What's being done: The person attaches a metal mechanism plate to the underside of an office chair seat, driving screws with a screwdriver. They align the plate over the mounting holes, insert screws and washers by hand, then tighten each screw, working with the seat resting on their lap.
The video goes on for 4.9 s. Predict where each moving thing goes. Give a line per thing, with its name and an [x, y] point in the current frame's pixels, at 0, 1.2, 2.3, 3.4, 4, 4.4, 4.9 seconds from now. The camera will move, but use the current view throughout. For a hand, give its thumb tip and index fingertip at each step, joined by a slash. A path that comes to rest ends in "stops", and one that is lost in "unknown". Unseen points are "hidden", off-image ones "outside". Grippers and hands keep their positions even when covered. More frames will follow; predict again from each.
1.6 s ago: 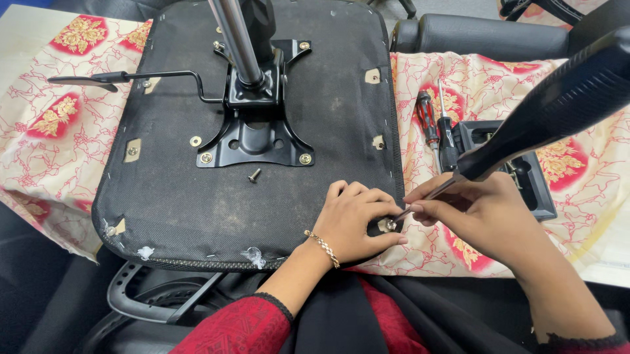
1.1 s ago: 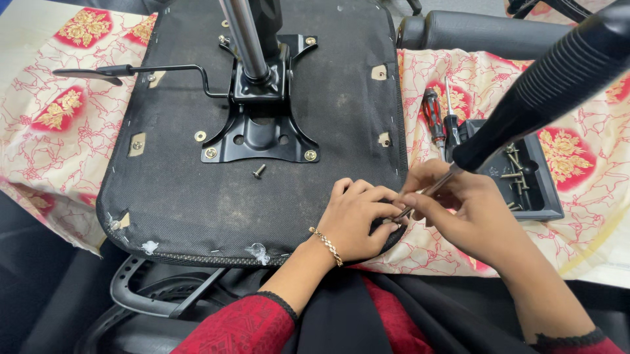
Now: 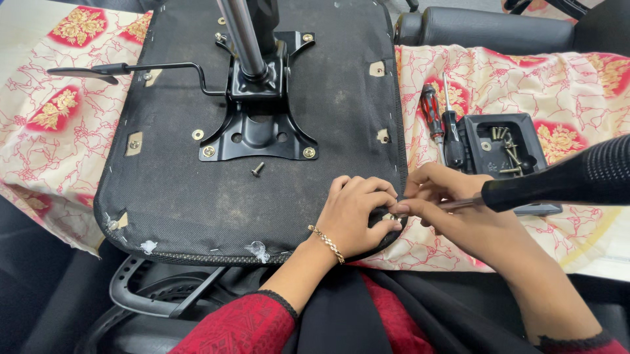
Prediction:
large black-handled screwdriver: [504, 195] [461, 150] [484, 148] [437, 167] [467, 170] [455, 160] [463, 166]
left hand: [398, 226]/[389, 213] [388, 225]/[399, 218] [393, 227]/[399, 199] [445, 184]/[438, 142] [464, 193]/[446, 142] [446, 180]/[447, 143] [450, 188]/[463, 151]
right hand: [399, 209]/[412, 195] [414, 202]/[415, 191] [425, 200]/[416, 194] [420, 211]/[419, 197] [425, 208]/[424, 188] [427, 212]/[422, 190] [428, 199]/[430, 180]

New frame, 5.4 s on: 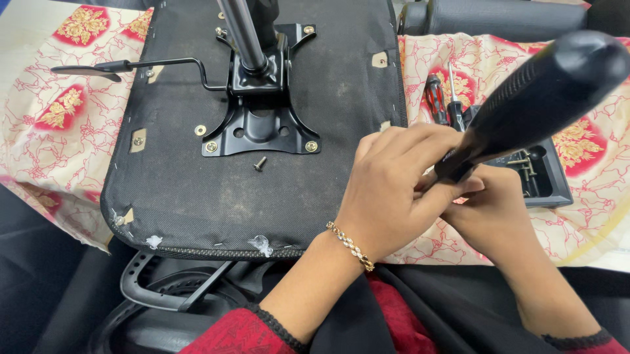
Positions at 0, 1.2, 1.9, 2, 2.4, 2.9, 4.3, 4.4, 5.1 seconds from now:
large black-handled screwdriver: [457, 165] [447, 161] [455, 156] [457, 153] [454, 155] [447, 145] [432, 134] [416, 140] [403, 139]
left hand: [467, 182]/[461, 143] [458, 177]/[458, 139] [457, 179]/[453, 141] [454, 174]/[455, 135] [473, 179]/[465, 135] [451, 164]/[445, 116] [398, 215]/[400, 210] [398, 213]/[398, 209] [396, 215]/[389, 212]
right hand: [427, 197]/[428, 181] [429, 195]/[426, 175] [422, 193]/[425, 169] [427, 199]/[422, 175] [426, 189]/[429, 165] [432, 182]/[431, 168] [413, 190]/[428, 181] [423, 194]/[427, 184] [440, 180]/[437, 172]

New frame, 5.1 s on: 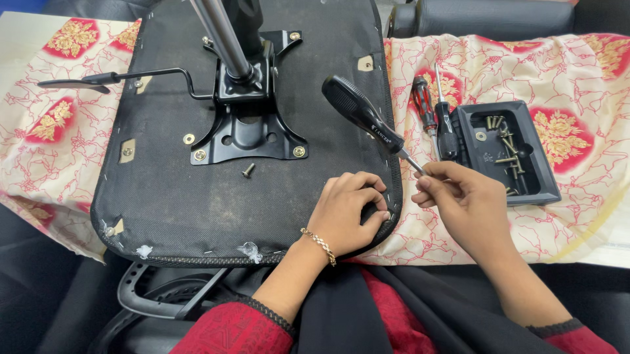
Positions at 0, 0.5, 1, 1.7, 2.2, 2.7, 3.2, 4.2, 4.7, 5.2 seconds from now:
large black-handled screwdriver: [390, 141] [389, 138] [419, 120] [414, 128] [405, 138] [430, 133] [432, 134] [439, 132] [463, 116] [522, 88]
metal screw: [248, 170] [248, 170] hidden hidden [370, 125] [372, 123] [378, 124] stops
left hand: [385, 217]/[378, 214] [369, 192]/[369, 187] [266, 190]/[268, 162] [316, 174]/[318, 170] [368, 132]/[369, 128] [367, 123]/[370, 122] [375, 121]/[380, 125] [379, 125]/[375, 126] [377, 124]/[375, 125] [386, 139]/[376, 125]
right hand: [427, 181]/[424, 172] [427, 177]/[420, 172] [446, 166]/[433, 159] [431, 175]/[423, 162] [422, 183]/[417, 171] [436, 176]/[424, 171] [437, 176]/[427, 172] [449, 175]/[432, 171] [452, 166]/[442, 153] [456, 124]/[474, 107]

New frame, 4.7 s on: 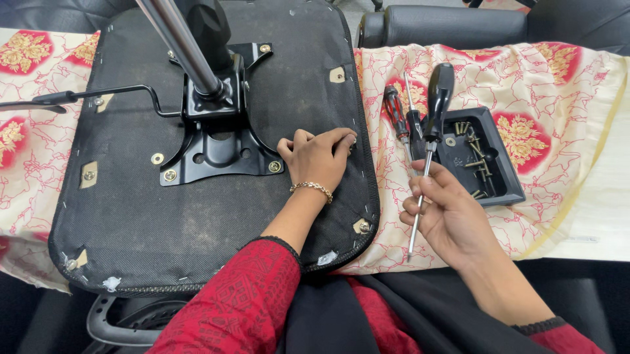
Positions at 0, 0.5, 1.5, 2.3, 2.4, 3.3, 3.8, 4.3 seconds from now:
large black-handled screwdriver: [433, 130] [485, 103] [459, 82] [440, 65] [432, 64] [388, 47] [372, 49] [384, 41]
left hand: [351, 139]/[350, 138] [361, 152]/[351, 138] [356, 151]/[349, 141] [352, 149]/[350, 143] [352, 148]/[350, 140] [352, 147]/[347, 142] [355, 151]/[345, 142] [357, 154]/[351, 145]
right hand: [426, 179]/[416, 165] [427, 139]/[442, 121] [386, 116]/[403, 106] [381, 117]/[392, 98] [379, 119]/[385, 98] [360, 114]/[364, 105] [348, 111]/[356, 101] [353, 107]/[356, 103]

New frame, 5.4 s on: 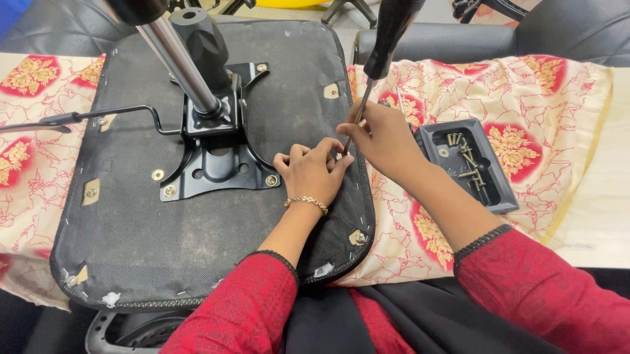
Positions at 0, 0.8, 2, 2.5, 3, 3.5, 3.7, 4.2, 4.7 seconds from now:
large black-handled screwdriver: [377, 65] [354, 59] [356, 60] [336, 71] [339, 69] [375, 69] [367, 63] [355, 64] [342, 62]
left hand: [351, 162]/[341, 153] [349, 162]/[340, 153] [340, 160]/[341, 145] [348, 94]/[343, 63] [366, 91]/[338, 52] [364, 98]/[361, 85] [359, 90]/[358, 79] [355, 97]/[347, 78] [351, 98]/[348, 86]
right hand: [342, 127]/[353, 123] [341, 131]/[354, 125] [339, 131]/[344, 127] [332, 132]/[350, 130] [341, 133]/[340, 122] [346, 135]/[349, 121] [351, 134]/[345, 121] [341, 133]/[347, 124] [338, 132]/[351, 129]

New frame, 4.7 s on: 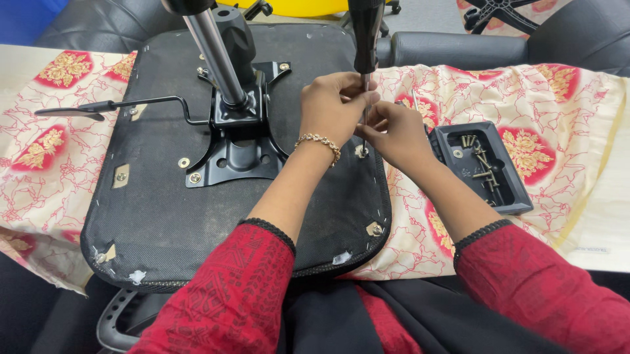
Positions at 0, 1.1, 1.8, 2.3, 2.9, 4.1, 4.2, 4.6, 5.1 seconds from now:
large black-handled screwdriver: [365, 60] [382, 62] [372, 59] [376, 63] [377, 68] [382, 65] [385, 67] [376, 67] [381, 73]
left hand: [373, 94]/[371, 82] [390, 97]/[375, 86] [385, 90]/[369, 82] [373, 88]/[378, 79] [381, 91]/[376, 86] [383, 86]/[372, 66] [395, 91]/[384, 79] [380, 90]/[374, 79] [391, 97]/[381, 80]
right hand: [358, 128]/[370, 126] [370, 127]/[373, 124] [369, 125]/[369, 118] [364, 132]/[359, 118] [366, 128]/[377, 128] [368, 127]/[367, 114] [371, 126]/[375, 121] [369, 128]/[364, 112] [368, 127]/[372, 115]

